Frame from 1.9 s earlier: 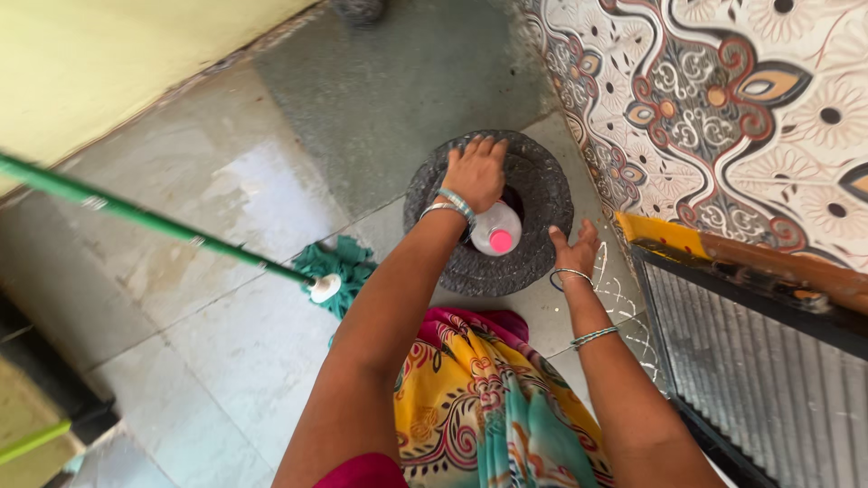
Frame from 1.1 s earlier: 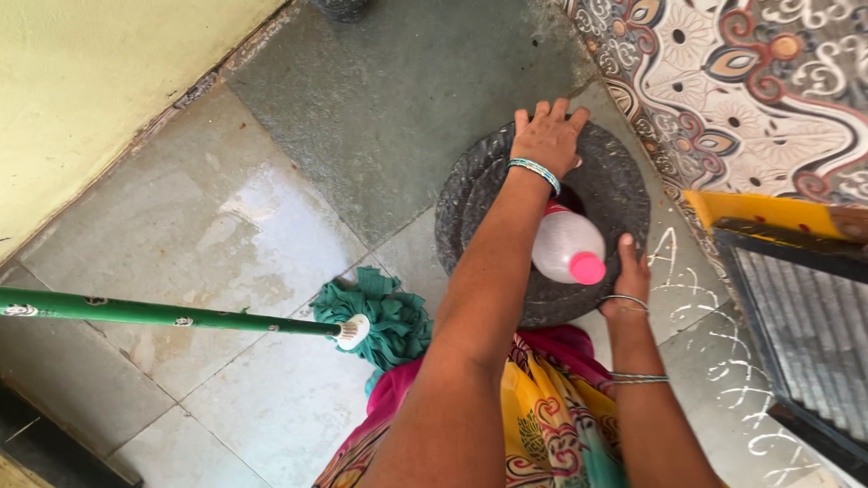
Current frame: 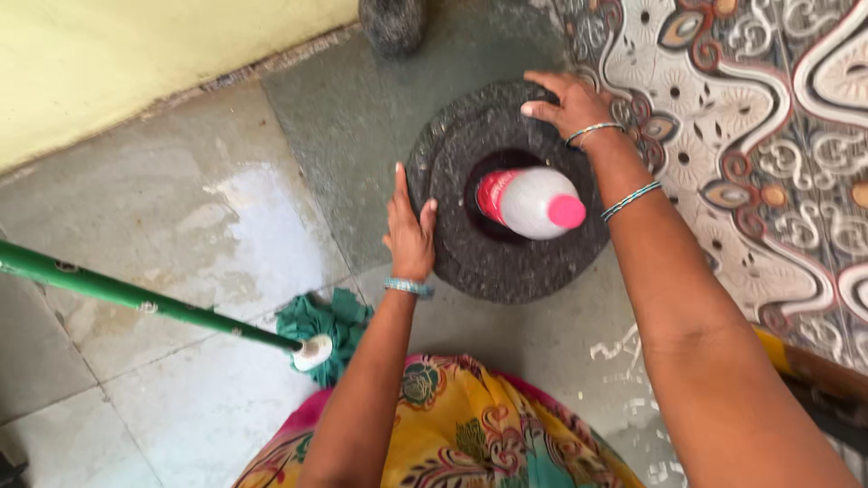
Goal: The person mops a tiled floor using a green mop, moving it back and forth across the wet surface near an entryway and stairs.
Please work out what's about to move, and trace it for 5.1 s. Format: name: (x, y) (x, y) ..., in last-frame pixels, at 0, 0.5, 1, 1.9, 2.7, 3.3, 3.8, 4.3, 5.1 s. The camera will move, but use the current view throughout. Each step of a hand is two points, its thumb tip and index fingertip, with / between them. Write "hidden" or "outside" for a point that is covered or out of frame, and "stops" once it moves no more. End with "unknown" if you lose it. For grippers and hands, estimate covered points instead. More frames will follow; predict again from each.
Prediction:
dark stone mortar: (510, 192) (520, 175) (512, 187) (511, 199) (526, 144) (512, 114) stops
plastic bottle with red label and pink cap: (529, 201) (527, 186) (514, 202) (533, 228) (554, 152) (534, 99) stops
green mop: (190, 316) (190, 316) (190, 316) (190, 316) (190, 316) (190, 316) (190, 316) outside outside
left hand: (436, 199)/(397, 165) (432, 174)/(425, 121) (432, 172)/(424, 134) (598, 118)/(602, 74) (517, 27)/(511, 17) (291, 236)/(265, 137) unknown
right hand: (523, 107)/(528, 66) (582, 207)/(625, 190) (575, 209)/(610, 199) (596, 217)/(597, 211) (595, 94)/(604, 88) outside outside outside unknown

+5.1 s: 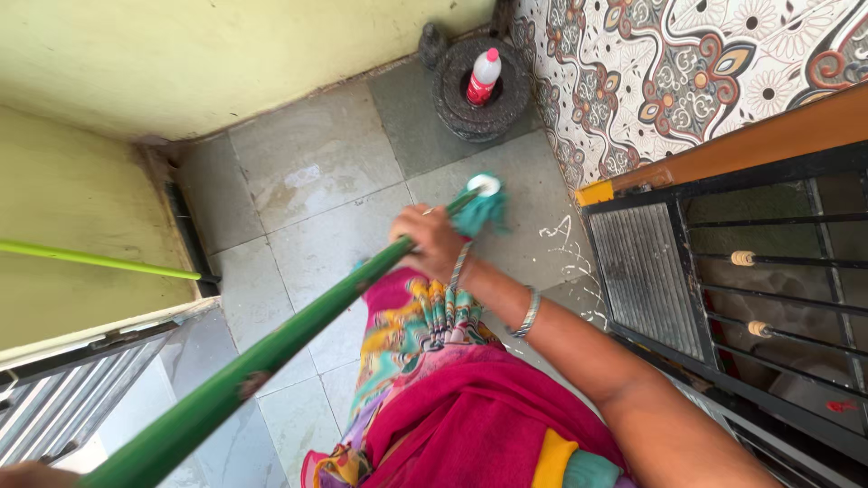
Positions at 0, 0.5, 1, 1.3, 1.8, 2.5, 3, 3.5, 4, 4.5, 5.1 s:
green mop: (373, 268) (456, 255) (396, 290) (328, 318) (354, 309) (396, 349) (249, 396) (233, 361) (290, 215) (181, 253) (176, 349)
left hand: (138, 431)/(167, 377) (435, 431)/(434, 421) outside outside outside outside outside outside (121, 347)/(113, 365) (12, 367)/(11, 396) outside
right hand: (389, 256)/(399, 246) (456, 235)/(460, 213) (398, 269)/(396, 264) (331, 281)/(328, 273) (366, 273)/(379, 264) (413, 312)/(428, 311) (268, 341)/(278, 336) (252, 328)/(261, 318) (305, 197)/(307, 170) (199, 240)/(191, 218) (193, 341)/(191, 337)

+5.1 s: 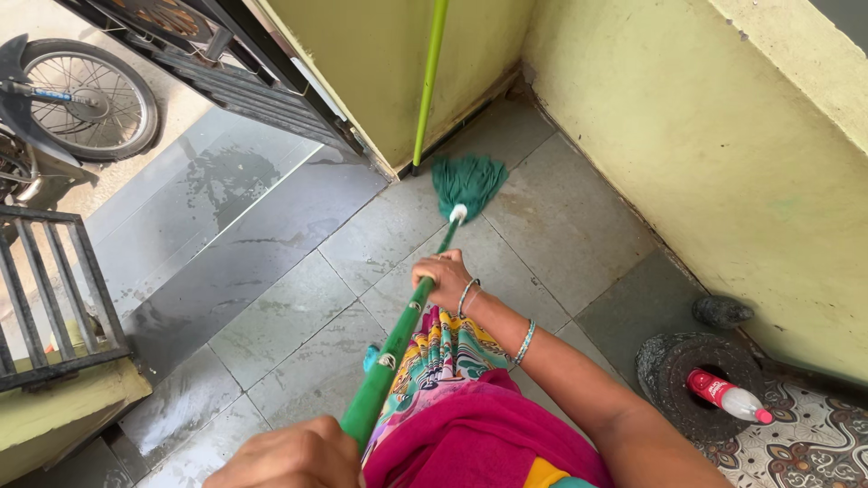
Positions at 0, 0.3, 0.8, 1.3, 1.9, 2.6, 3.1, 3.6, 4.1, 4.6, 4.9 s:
green mop: (418, 301) (452, 265) (504, 232) (518, 284) (446, 321) (313, 411) outside outside (334, 358) (286, 399) (213, 482)
left hand: (369, 486)/outside (443, 480)/(410, 456) (491, 361)/(466, 340) (436, 315)/(433, 301) (330, 460)/(315, 464) outside outside outside outside outside outside
right hand: (415, 288)/(421, 288) (455, 250)/(456, 251) (496, 222)/(509, 218) (528, 277)/(543, 275) (472, 283)/(479, 281) (354, 345)/(371, 344) (482, 427)/(494, 434) (428, 412)/(435, 420) (377, 296)/(387, 277) (353, 339)/(341, 323) (274, 405)/(270, 399)

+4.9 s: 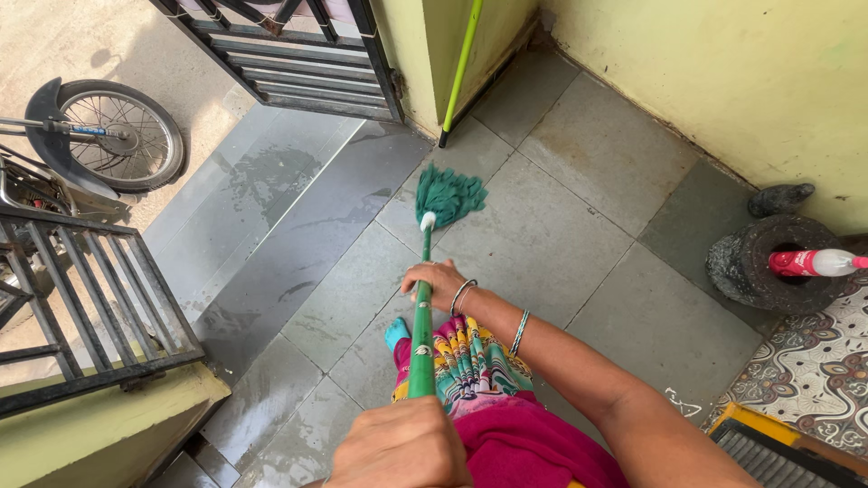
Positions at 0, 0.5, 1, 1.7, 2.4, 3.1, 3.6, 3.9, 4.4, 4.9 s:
green mop: (423, 305) (507, 298) (623, 329) (469, 317) (243, 303) (470, 462) (394, 423) (280, 316) (172, 269) (236, 247)
left hand: (491, 458)/(452, 459) outside (646, 398)/(628, 375) (371, 406)/(353, 404) (82, 480)/(85, 461) outside outside (73, 469)/(59, 476) (10, 403)/(8, 407) (120, 352)/(90, 369)
right hand: (414, 297)/(409, 292) (483, 271)/(485, 266) (607, 311)/(615, 304) (486, 294)/(490, 294) (283, 289)/(291, 282) (491, 403)/(507, 407) (437, 374)/(447, 381) (342, 278)/(349, 278) (240, 255)/(248, 246) (298, 235)/(309, 227)

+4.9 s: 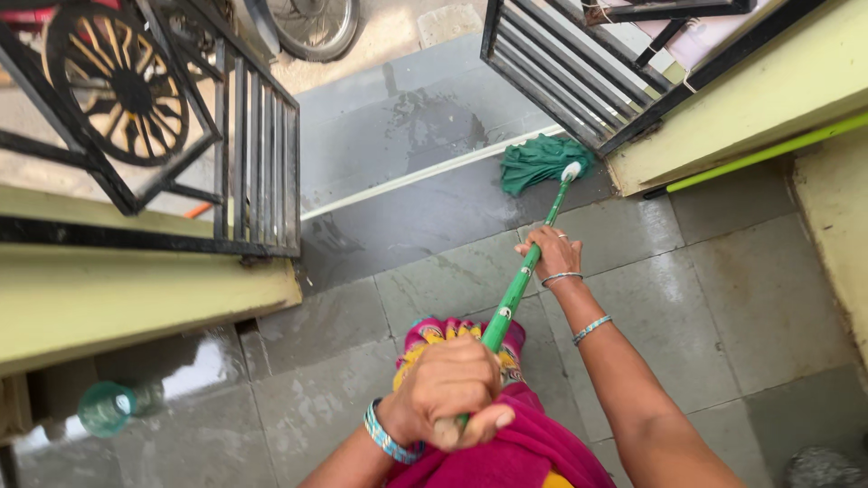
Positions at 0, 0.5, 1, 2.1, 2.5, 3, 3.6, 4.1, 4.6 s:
green mop: (525, 271) (593, 290) (414, 365) outside (504, 406) (504, 361) (324, 465) outside (543, 390)
left hand: (515, 411)/(478, 410) (674, 483)/(615, 465) outside outside outside outside outside outside outside
right hand: (519, 251)/(533, 250) (562, 261)/(576, 255) (436, 310)/(435, 304) (396, 412)/(395, 410) (513, 329)/(513, 328) (501, 311)/(518, 284) (340, 405)/(332, 386) (404, 403)/(399, 405) (531, 312)/(529, 319)

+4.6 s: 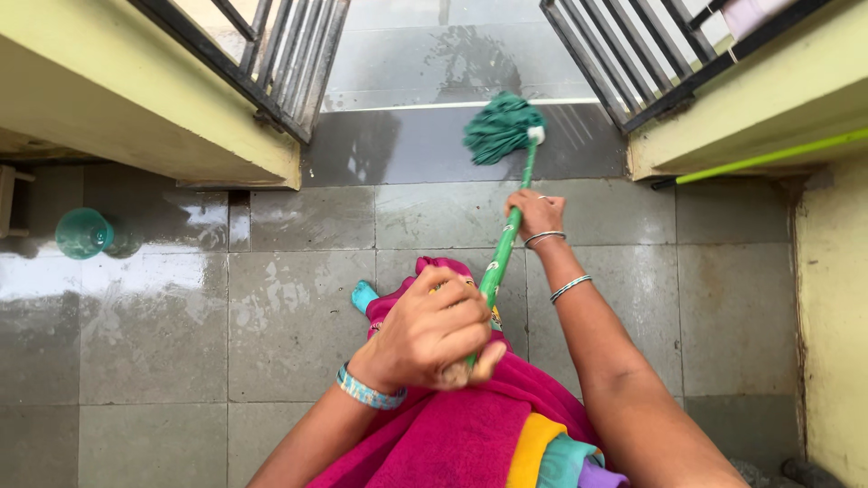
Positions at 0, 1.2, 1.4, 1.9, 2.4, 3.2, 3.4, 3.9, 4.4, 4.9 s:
green mop: (507, 240) (211, 239) (221, 299) (382, 454) outside (328, 378) (296, 330) (147, 379) outside outside
left hand: (496, 346)/(475, 340) outside outside outside outside (154, 390)/(147, 366) (21, 389)/(17, 364) outside outside outside
right hand: (514, 211)/(510, 215) (249, 237)/(247, 230) (247, 281)/(252, 276) (412, 364)/(419, 359) (475, 468)/(493, 472) (386, 356)/(391, 358) (364, 297)/(371, 298) (223, 312)/(234, 312) (263, 441)/(268, 443) (243, 477)/(245, 486)

